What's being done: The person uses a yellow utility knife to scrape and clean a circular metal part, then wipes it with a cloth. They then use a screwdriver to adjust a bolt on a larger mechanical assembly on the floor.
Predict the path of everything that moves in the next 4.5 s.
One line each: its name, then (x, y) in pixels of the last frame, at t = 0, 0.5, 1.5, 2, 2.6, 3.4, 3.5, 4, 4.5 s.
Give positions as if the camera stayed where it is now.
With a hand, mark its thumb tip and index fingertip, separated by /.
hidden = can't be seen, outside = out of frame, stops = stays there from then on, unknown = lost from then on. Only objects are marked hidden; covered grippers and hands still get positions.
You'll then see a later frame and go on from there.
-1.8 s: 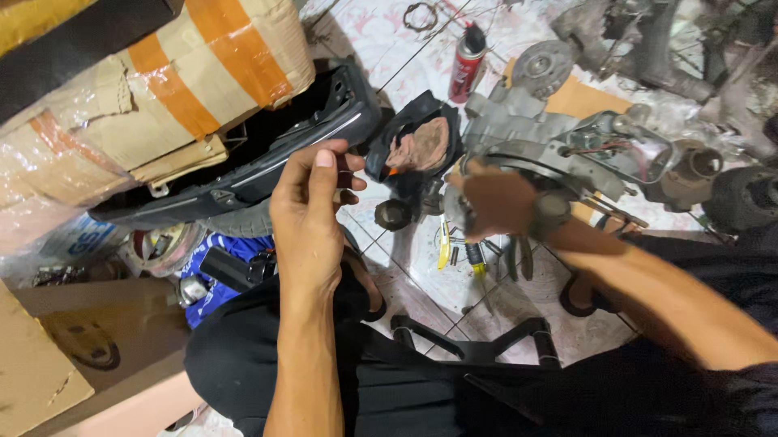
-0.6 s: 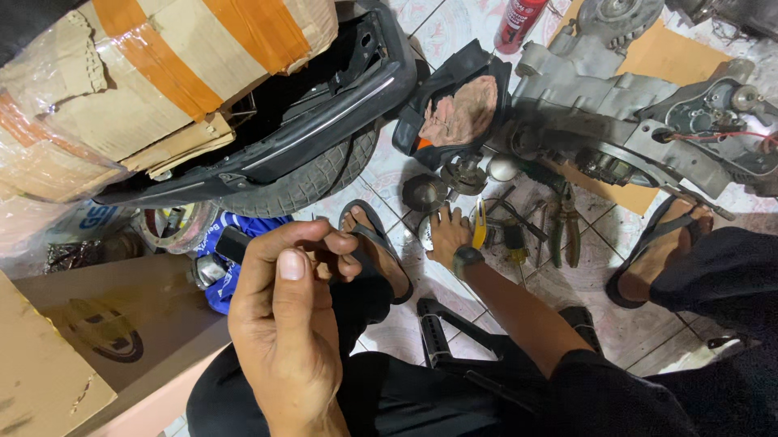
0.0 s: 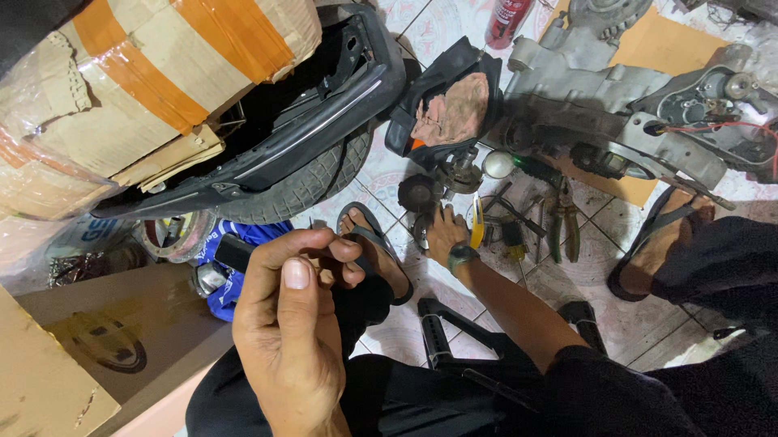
yellow and black screwdriver: (513, 238) (513, 238) (513, 238) hidden hidden outside outside outside outside
small metal screw: hidden hidden hidden (530, 110) (519, 143) outside outside hidden hidden
left hand: (298, 267)/(324, 240) (394, 229)/(414, 212) (585, 136)/(601, 132) (522, 135)/(534, 131) (547, 164)/(550, 161) (774, 312)/outside outside outside outside
right hand: (425, 257)/(434, 231) (442, 254)/(439, 236) (662, 248)/(660, 234) (504, 245)/(532, 207) (523, 255)/(530, 218) outside outside unknown

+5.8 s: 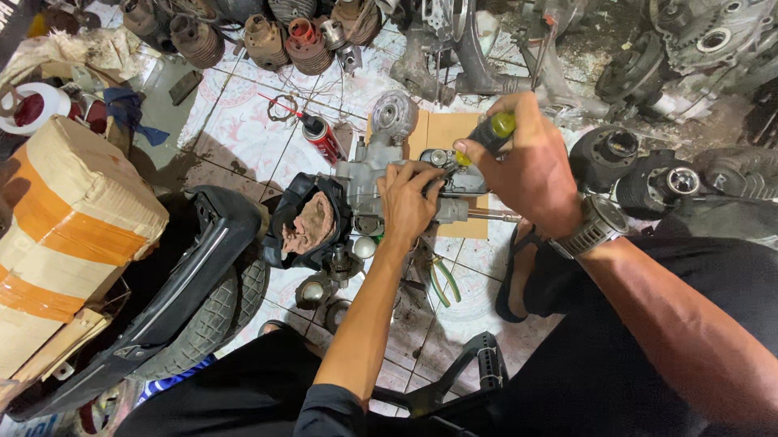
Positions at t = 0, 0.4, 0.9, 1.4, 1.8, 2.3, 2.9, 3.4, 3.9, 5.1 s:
yellow and black screwdriver: (481, 140) (479, 144) (479, 149) (465, 157) (468, 161) (473, 163) (468, 162) (468, 167) (470, 161) (468, 159)
right hand: (458, 145)/(491, 115) (455, 149)/(498, 122) (451, 154)/(500, 130) (451, 172)/(461, 143) (458, 165)/(463, 133) (455, 170)/(469, 125) (452, 171)/(459, 131) (454, 177)/(469, 141) (464, 162)/(483, 135) (456, 163)/(478, 141)

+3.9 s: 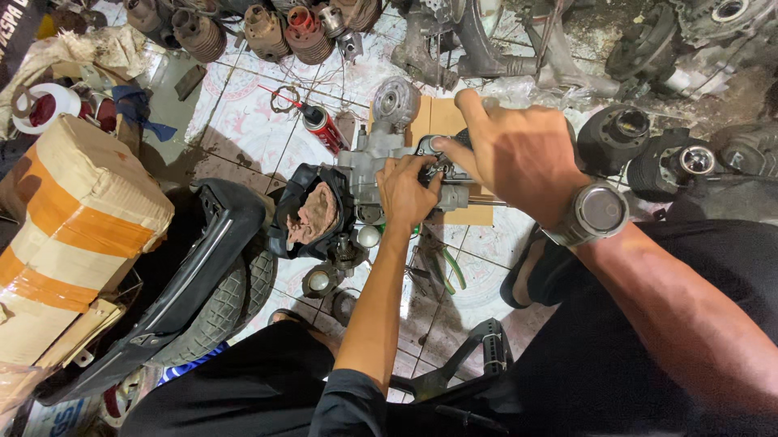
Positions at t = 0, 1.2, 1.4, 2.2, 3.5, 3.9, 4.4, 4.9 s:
left hand: (440, 178)/(435, 163) (442, 172)/(441, 159) (443, 170)/(439, 159) (438, 175)/(433, 162) (436, 183)/(434, 158) (436, 184)/(414, 139) (442, 182)/(432, 158) (440, 182)/(431, 160)

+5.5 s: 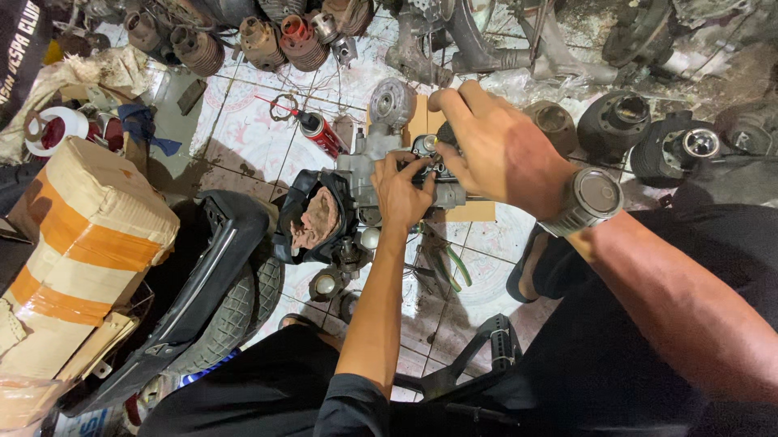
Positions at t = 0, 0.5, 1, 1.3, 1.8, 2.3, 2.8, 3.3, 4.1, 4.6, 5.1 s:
right hand: (436, 144)/(441, 109) (432, 152)/(436, 102) (427, 144)/(440, 98) (423, 143)/(454, 104) (431, 153)/(438, 109) (422, 142)/(454, 110) (429, 140)/(461, 106) (428, 142)/(449, 100) (422, 154)/(458, 110) (429, 141)/(454, 118) (448, 162)/(445, 112)

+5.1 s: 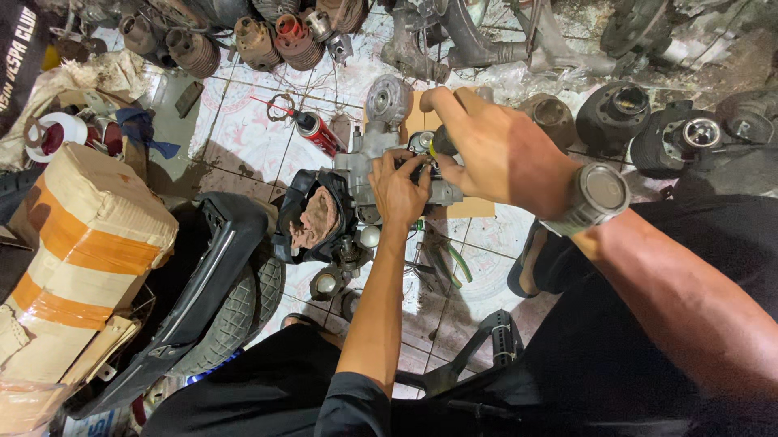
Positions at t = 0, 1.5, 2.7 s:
right hand: (440, 161)/(435, 110) (421, 144)/(448, 111) (423, 145)/(451, 108)

